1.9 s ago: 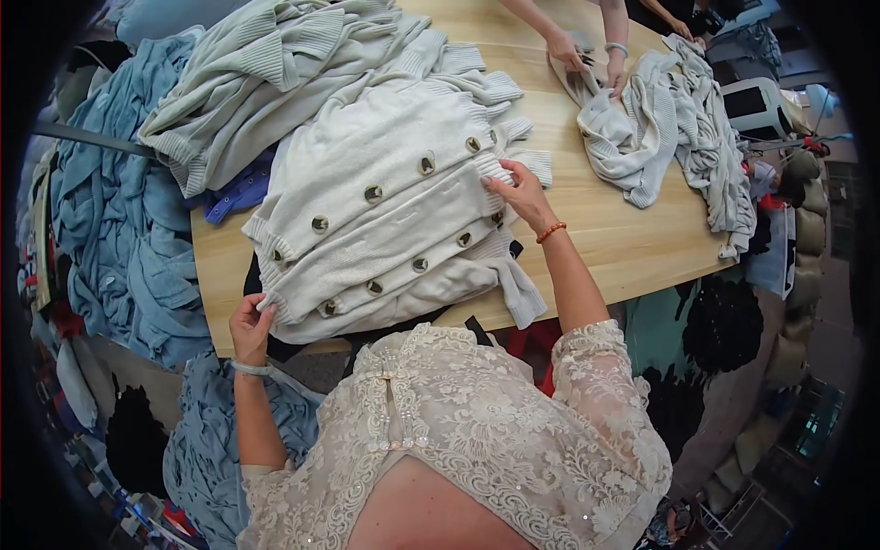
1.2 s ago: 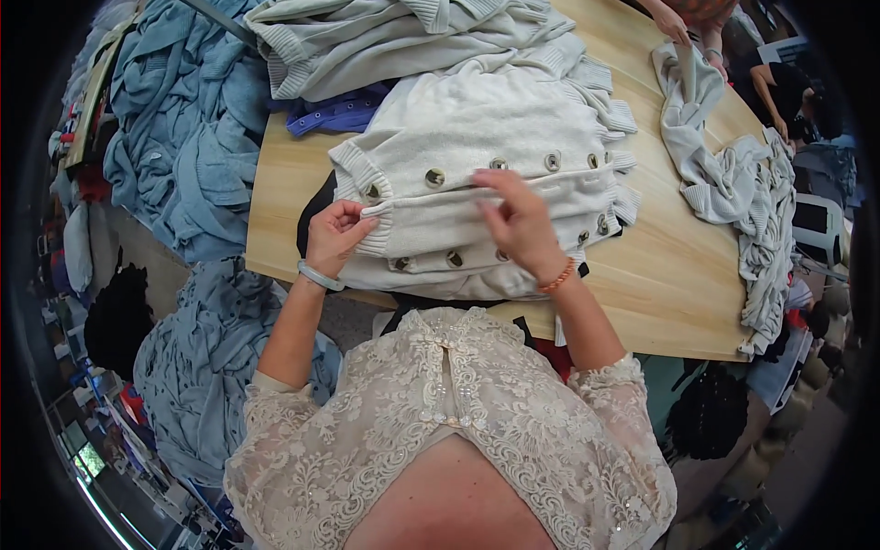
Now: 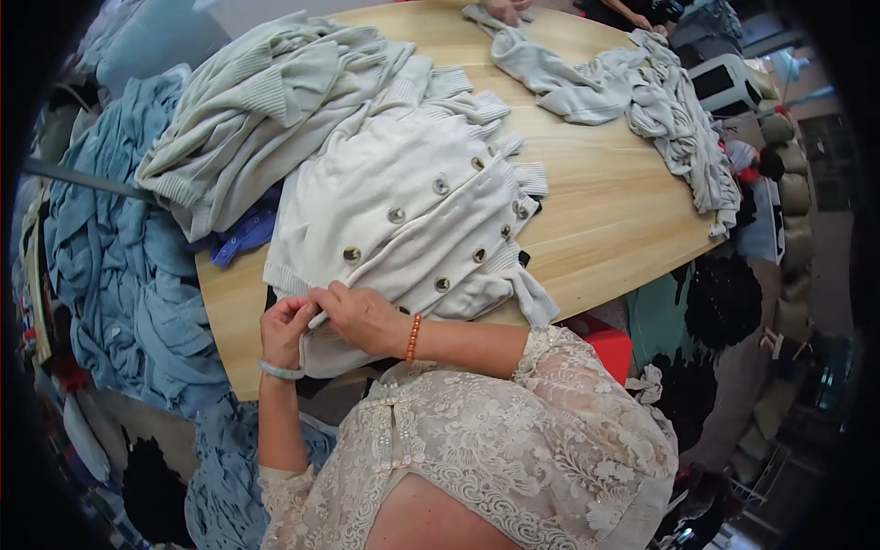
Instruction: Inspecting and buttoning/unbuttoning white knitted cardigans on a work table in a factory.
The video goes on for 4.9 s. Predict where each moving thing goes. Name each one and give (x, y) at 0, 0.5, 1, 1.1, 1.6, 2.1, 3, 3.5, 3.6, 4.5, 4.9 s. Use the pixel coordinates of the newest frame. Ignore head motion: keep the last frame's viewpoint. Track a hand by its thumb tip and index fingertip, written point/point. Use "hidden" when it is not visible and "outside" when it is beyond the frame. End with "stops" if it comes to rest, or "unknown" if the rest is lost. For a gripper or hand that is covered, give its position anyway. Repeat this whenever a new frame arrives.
white knitted cardigan with dark buttons: (392, 213) (407, 202) (409, 190) (415, 188) (434, 197) (389, 224) (391, 221) (388, 221) (389, 223) (410, 196) (417, 196)
left hand: (311, 304)/(312, 303) (304, 317)/(308, 302) (296, 287)/(301, 280) (293, 292)/(298, 274) (339, 278)/(344, 252) (348, 294)/(354, 264) (347, 283)/(363, 269) (345, 276)/(357, 270) (348, 281)/(354, 273) (384, 236)/(382, 232) (385, 240)/(384, 241)
right hand: (337, 319)/(326, 302) (332, 322)/(328, 305) (332, 308)/(333, 296) (329, 308)/(331, 295) (347, 298)/(355, 286) (375, 309)/(377, 300) (373, 292)/(375, 270) (380, 285)/(372, 277) (382, 290)/(377, 282) (404, 261)/(403, 251) (408, 255)/(407, 244)

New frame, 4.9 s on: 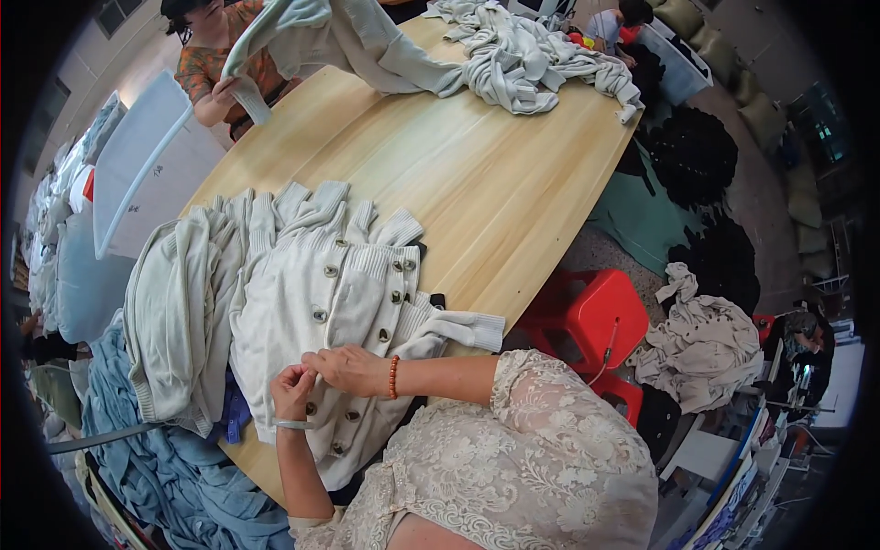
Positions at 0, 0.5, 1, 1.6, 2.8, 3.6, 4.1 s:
white knitted cardigan with dark buttons: (309, 323) (297, 349) (299, 346) (308, 346) (298, 339) (308, 330) (315, 308)
left hand: (312, 368)/(313, 369) (331, 382)/(326, 370) (324, 379)/(321, 372) (318, 373)/(309, 371) (347, 345)/(343, 338) (323, 355)/(311, 354) (334, 319)/(335, 312)
right hand: (329, 372)/(323, 365) (344, 371)/(331, 361) (345, 362)/(329, 361) (370, 334)/(366, 329) (368, 333)/(351, 325) (377, 333)/(381, 324) (361, 334)/(363, 329)

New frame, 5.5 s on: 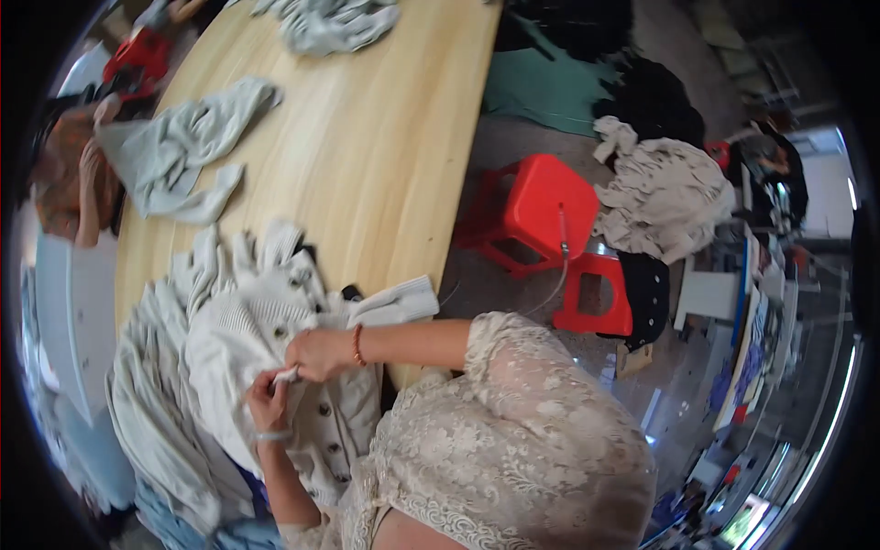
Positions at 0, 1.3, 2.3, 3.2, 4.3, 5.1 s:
white knitted cardigan with dark buttons: (247, 371) (244, 370) (251, 373) (255, 406) (214, 310) (168, 456)
white knitted cardigan with dark buttons: (344, 412) (344, 412) (344, 412) (344, 412) (344, 412) (283, 411)
left hand: (283, 377)/(284, 373) (288, 331)/(292, 333) (294, 358)/(293, 348) (291, 437)/(262, 430) (121, 359)/(127, 349) (360, 467)/(331, 460)
right hand: (302, 373)/(304, 369) (309, 338)/(300, 327) (320, 344)/(310, 342) (307, 362)/(244, 323) (239, 301)/(222, 282) (347, 410)/(321, 417)

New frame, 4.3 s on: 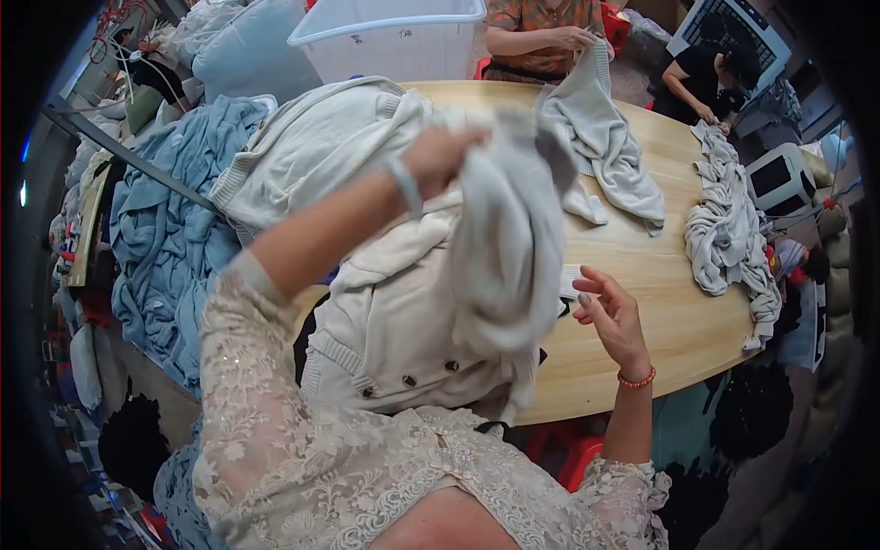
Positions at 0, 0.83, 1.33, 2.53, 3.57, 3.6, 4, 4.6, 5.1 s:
white knitted cardigan with dark buttons: (502, 227) (320, 160) stops
white knitted cardigan with dark buttons: (406, 316) (417, 314) (387, 322) (416, 314) (401, 315) (404, 312) (413, 314) (403, 326) (398, 320)
left hand: (483, 138)/(485, 142) (378, 399)/(384, 372) (281, 297)/(287, 284) (310, 357)/(311, 349) (344, 371)/(344, 367) (342, 370)/(342, 368) (340, 338)/(338, 324) (350, 353)/(351, 351) (346, 365)/(353, 357)
right hand: (585, 297)/(585, 270) (455, 385)/(444, 363) (515, 284)/(499, 252) (521, 300)/(528, 292) (356, 374)/(353, 361) (355, 373)/(355, 363) (356, 376)/(357, 367) (351, 377)/(351, 361) (360, 373)/(363, 358)

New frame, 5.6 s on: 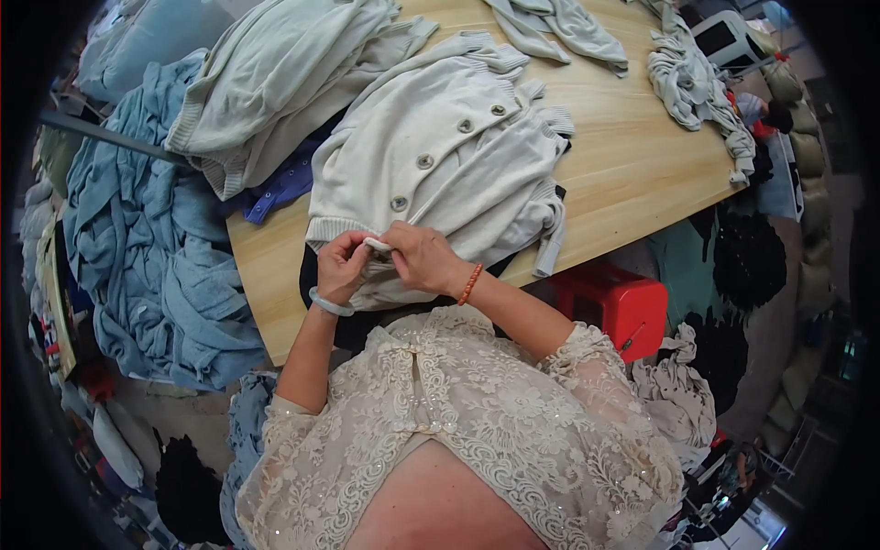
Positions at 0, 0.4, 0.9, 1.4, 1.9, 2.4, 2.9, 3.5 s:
white knitted cardigan with dark buttons: (426, 172) (422, 173) (433, 171) (433, 176) (430, 183) (437, 177) (444, 181) (437, 184)
left hand: (368, 243)/(375, 238) (356, 226)/(356, 212) (411, 207)/(411, 208) (397, 230)/(406, 214) (385, 230)/(394, 223) (400, 220)/(404, 201) (416, 211)/(415, 211) (406, 221)/(412, 216)
right hand: (397, 255)/(385, 244) (422, 233)/(421, 227) (423, 229)/(425, 221) (425, 233)/(425, 221) (423, 237)/(411, 228) (436, 228)/(439, 228) (433, 225)/(434, 216) (441, 229)/(435, 220)

